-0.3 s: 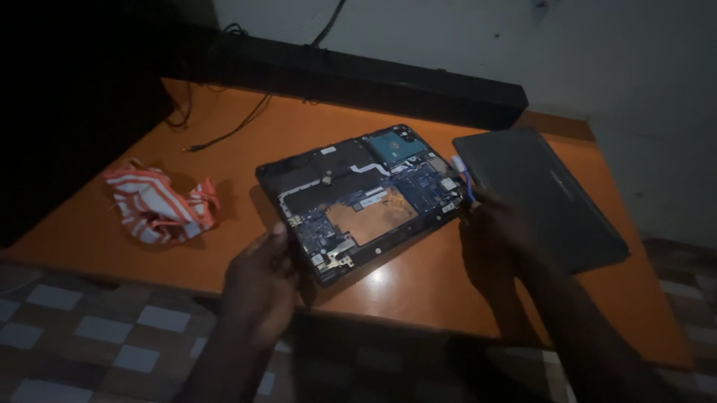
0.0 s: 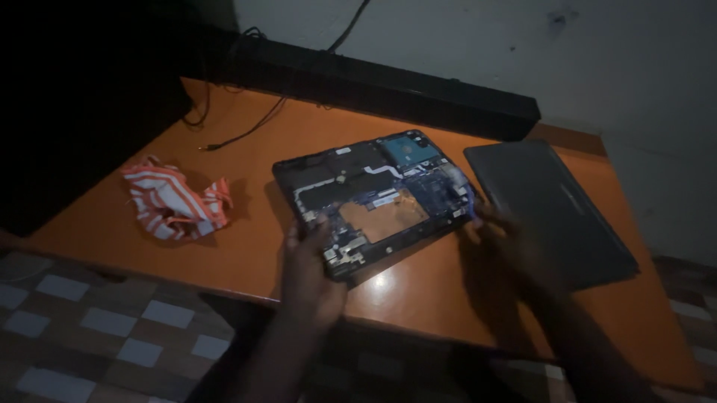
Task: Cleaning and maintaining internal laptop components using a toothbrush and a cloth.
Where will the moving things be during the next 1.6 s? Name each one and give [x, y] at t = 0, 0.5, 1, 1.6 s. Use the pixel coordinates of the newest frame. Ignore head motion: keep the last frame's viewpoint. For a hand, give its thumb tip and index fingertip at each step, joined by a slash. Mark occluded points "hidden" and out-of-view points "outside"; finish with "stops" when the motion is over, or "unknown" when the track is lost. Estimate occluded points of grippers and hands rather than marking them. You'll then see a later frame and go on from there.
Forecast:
open laptop with exposed components: [374, 203] [386, 192] stops
blue toothbrush: [468, 199] [396, 264] [393, 258] [381, 263]
left hand: [326, 220]/[324, 202] [360, 224]/[369, 211] stops
right hand: [487, 224]/[473, 213] [428, 306]/[422, 289] [408, 303]/[414, 300] [406, 311]/[399, 272]

